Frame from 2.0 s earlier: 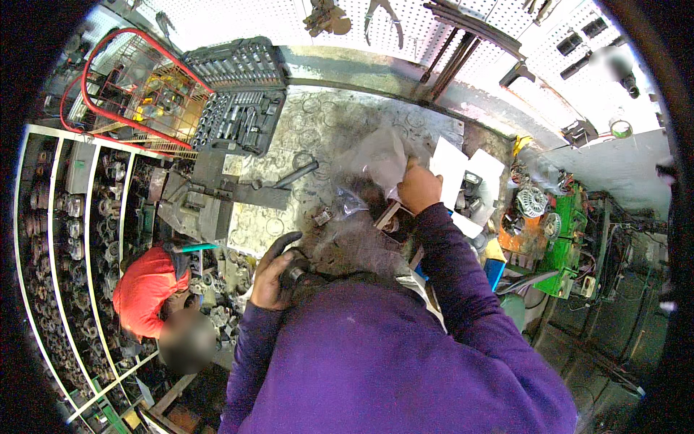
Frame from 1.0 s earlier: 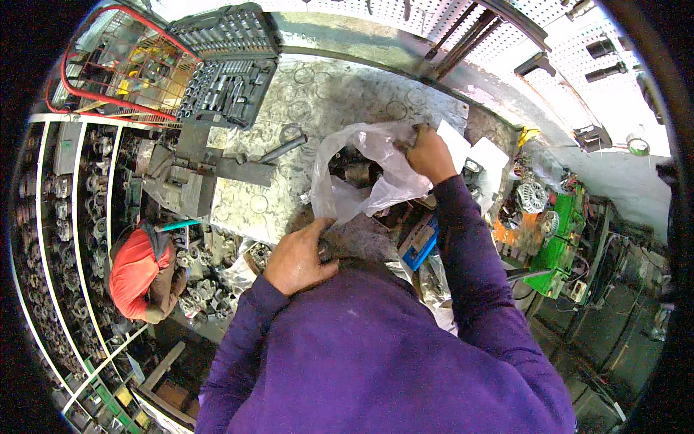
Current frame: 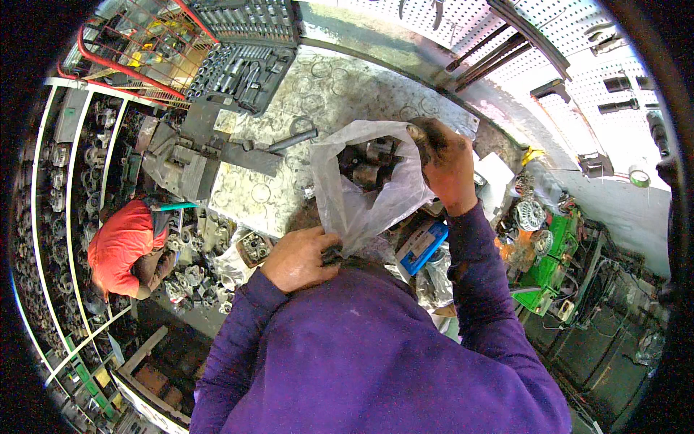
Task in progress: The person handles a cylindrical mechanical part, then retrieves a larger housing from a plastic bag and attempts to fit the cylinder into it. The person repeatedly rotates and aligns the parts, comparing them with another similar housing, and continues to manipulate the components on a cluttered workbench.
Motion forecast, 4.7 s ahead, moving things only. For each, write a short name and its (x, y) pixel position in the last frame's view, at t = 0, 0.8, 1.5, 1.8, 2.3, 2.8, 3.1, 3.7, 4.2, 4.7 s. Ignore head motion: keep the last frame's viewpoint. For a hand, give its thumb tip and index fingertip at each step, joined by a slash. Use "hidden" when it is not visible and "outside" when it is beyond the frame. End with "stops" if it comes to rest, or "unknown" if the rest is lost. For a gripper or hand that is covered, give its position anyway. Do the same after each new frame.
translucent plastic bag: (369, 182) (381, 179) (374, 169) (347, 180) (355, 185) (340, 193) stops
small dark metal cylinder: (331, 255) (331, 251) (334, 252) (329, 248) (332, 241) (281, 237) (275, 209) (284, 197) hidden hidden
round black mechanical housing: hidden hidden hidden hidden hidden (365, 194) (365, 204) (418, 195) (426, 197) (401, 219)
left hand: (335, 267)/(333, 240) (335, 265)/(334, 235) (340, 267)/(343, 230) (335, 265)/(334, 228) (338, 257)/(340, 221) (296, 258)/(300, 222) (288, 228)/(296, 210) (288, 211)/(292, 193) (276, 215)/(276, 185) (272, 205)/(273, 182)
right hand: (414, 133)/(415, 128) (410, 134)/(414, 131) (357, 164)/(357, 159) (344, 160)/(348, 153) (360, 165)/(363, 145) (375, 222)/(392, 188) (366, 227)/(392, 197) (416, 214)/(432, 193) (417, 221)/(451, 199) (387, 243)/(429, 212)

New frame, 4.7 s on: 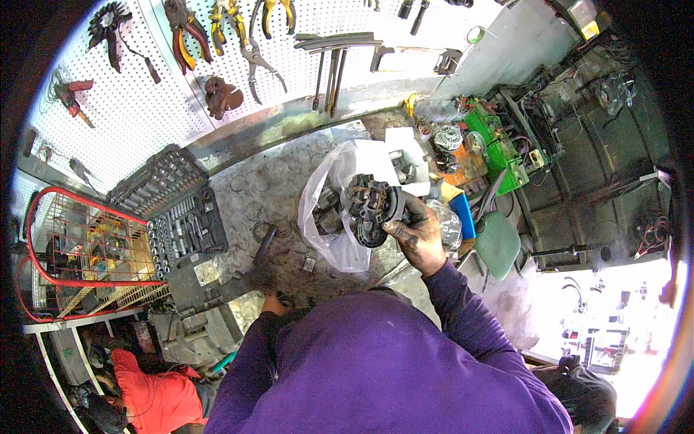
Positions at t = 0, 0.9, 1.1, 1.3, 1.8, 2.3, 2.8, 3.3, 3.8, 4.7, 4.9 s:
round black mechanical housing: (375, 208) (375, 201) (373, 199) (370, 199) (362, 205) (360, 212) (357, 206) (363, 201) (363, 202) (361, 207) (354, 210)
left hand: (289, 305)/(274, 290) (389, 246)/(363, 192) (391, 240)/(361, 191) (390, 230)/(360, 189) (350, 226)/(352, 194) (333, 213)/(341, 188) (335, 203)/(346, 194) (354, 214)/(358, 204) (356, 215)/(358, 209) (336, 212)/(347, 208) (331, 208)/(343, 205)
right hand: (381, 226)/(384, 191) (392, 200)/(376, 189) (393, 197)/(372, 190) (391, 193)/(368, 186) (391, 210)/(370, 190) (385, 217)/(372, 204) (365, 217)/(362, 194) (383, 195)/(369, 195) (383, 192)/(366, 200) (398, 193)/(367, 194) (376, 221)/(364, 195)

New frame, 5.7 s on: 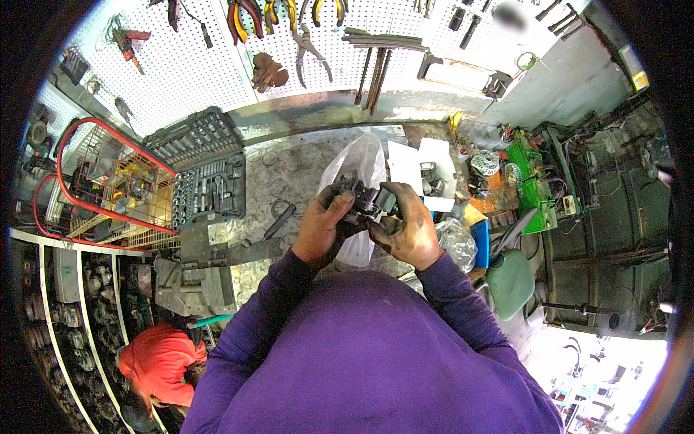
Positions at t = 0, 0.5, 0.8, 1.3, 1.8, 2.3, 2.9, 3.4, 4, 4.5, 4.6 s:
round black mechanical housing: (364, 201) (364, 200) (367, 199) (366, 199) (366, 204) (365, 206) (366, 207) (367, 203) (363, 207) (369, 214) (370, 215)
left hand: (347, 192)/(357, 185) (341, 200)/(357, 185) (344, 208)/(355, 183) (343, 197)/(350, 189) (347, 192)/(356, 200) (349, 190)/(352, 205) (348, 190)/(358, 205) (343, 193)/(354, 201) (366, 218)/(358, 181) (379, 240)/(363, 191) (377, 237)/(363, 191)
right hand: (374, 228)/(384, 183) (376, 226)/(386, 182) (378, 224)/(387, 180) (376, 222)/(383, 185) (378, 214)/(379, 196) (378, 216)/(378, 202) (377, 219)/(378, 198) (381, 225)/(383, 189) (394, 219)/(380, 188) (393, 222)/(396, 182) (394, 221)/(397, 184)

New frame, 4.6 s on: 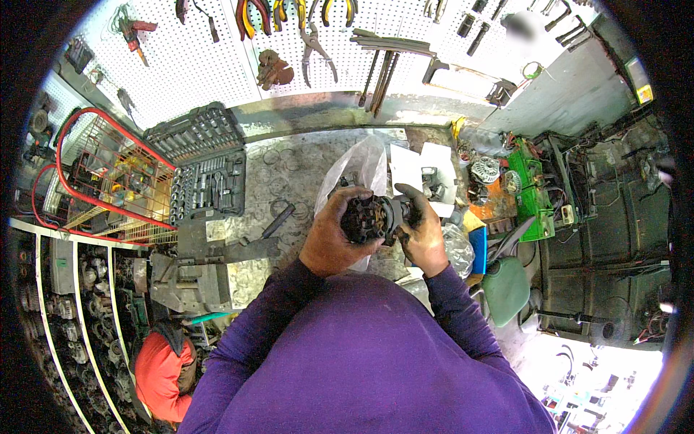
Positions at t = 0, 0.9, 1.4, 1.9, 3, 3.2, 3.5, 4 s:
round black mechanical housing: (372, 218) (378, 202) (367, 194) (363, 197) stops
left hand: (378, 241)/(366, 194) (385, 222)/(363, 189) (380, 207)/(370, 195) (362, 198)/(366, 193) (348, 188)/(362, 191) stops
right hand: (394, 226)/(399, 189) (383, 221)/(374, 201) (377, 214)/(371, 208) (373, 214)/(373, 213) (369, 214)/(371, 206) stops

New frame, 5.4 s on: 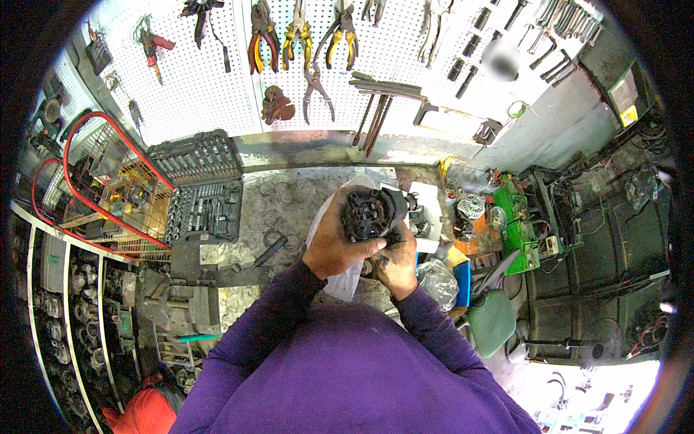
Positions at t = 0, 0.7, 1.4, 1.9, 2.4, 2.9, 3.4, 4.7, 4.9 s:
round black mechanical housing: (372, 214) (389, 236) (380, 230) (382, 236) (371, 235) (367, 236) (368, 234) (379, 240) (378, 241)
left hand: (382, 245)/(369, 194) (389, 263)/(382, 214) (389, 255)/(372, 211) (389, 258)/(376, 215) (378, 259)/(370, 217) (376, 260)/(368, 217) (376, 254)/(367, 221) (380, 257)/(380, 217) (377, 261)/(380, 218)
right hand: (363, 241)/(375, 214) (369, 258)/(372, 224) (373, 254)/(370, 229) (406, 230)/(405, 215) (409, 235)/(404, 221) (398, 251)/(399, 228) (393, 249)/(390, 228) (400, 236)/(403, 223) (398, 237)/(401, 223)

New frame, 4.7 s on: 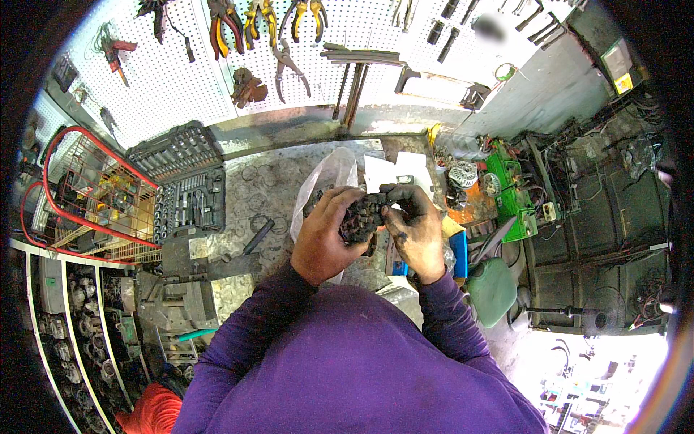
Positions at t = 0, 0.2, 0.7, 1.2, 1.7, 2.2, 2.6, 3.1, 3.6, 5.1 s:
round black mechanical housing: (362, 217) (362, 218) (363, 221) (366, 224) (361, 204) (362, 201) (363, 203) (361, 200) (364, 201) (369, 204)
left hand: (365, 234)/(361, 192) (363, 240)/(361, 193) (361, 242)/(364, 197) (364, 245)/(367, 198) (361, 225)/(359, 188) (344, 200)/(354, 192) (340, 200)/(353, 186) (333, 195)/(350, 187) (342, 197)/(354, 173) (342, 200)/(354, 181)
right hand: (385, 210)/(387, 197) (383, 211)/(386, 196) (381, 213)/(384, 196) (383, 217)/(378, 202) (373, 197)/(373, 198) (373, 193)/(363, 196) (368, 193)/(362, 199) (371, 186)/(370, 194) (376, 210)/(366, 196) (371, 224)/(381, 183)

